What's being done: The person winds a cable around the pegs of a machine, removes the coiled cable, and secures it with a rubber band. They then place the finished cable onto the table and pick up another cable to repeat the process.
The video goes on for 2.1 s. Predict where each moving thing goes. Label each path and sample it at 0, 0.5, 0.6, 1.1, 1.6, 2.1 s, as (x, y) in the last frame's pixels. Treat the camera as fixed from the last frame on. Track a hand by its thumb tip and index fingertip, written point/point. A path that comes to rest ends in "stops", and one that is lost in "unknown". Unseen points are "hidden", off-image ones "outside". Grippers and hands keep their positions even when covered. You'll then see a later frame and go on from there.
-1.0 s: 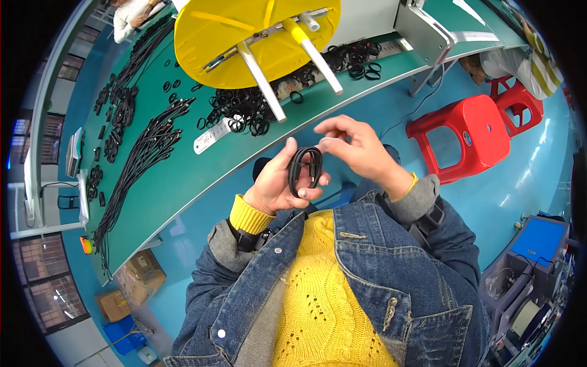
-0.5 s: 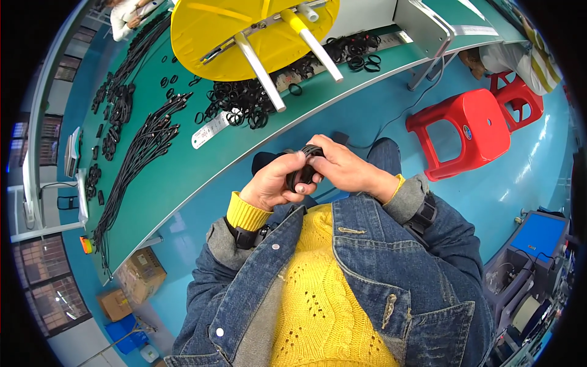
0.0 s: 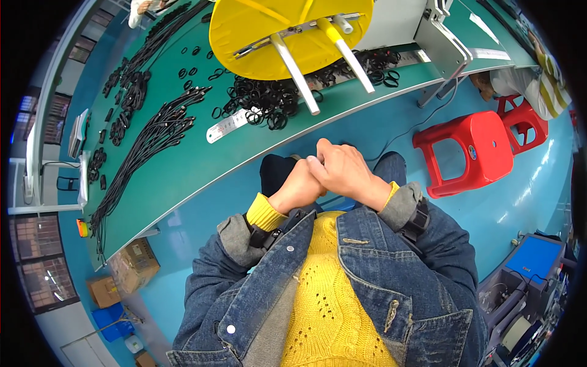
coiled black cable: (299, 165) (279, 157) (268, 157) (240, 171) hidden hidden
left hand: (329, 184)/(329, 173) (259, 143)/(299, 140) (246, 144)/(287, 138) (244, 155)/(254, 166) (137, 117)/(135, 117) (167, 125)/(166, 121)
right hand: (305, 160)/(321, 152) (329, 140)/(327, 154) (328, 142)/(327, 154) (338, 167)/(340, 174) (347, 166)/(348, 173) (346, 171)/(349, 176)

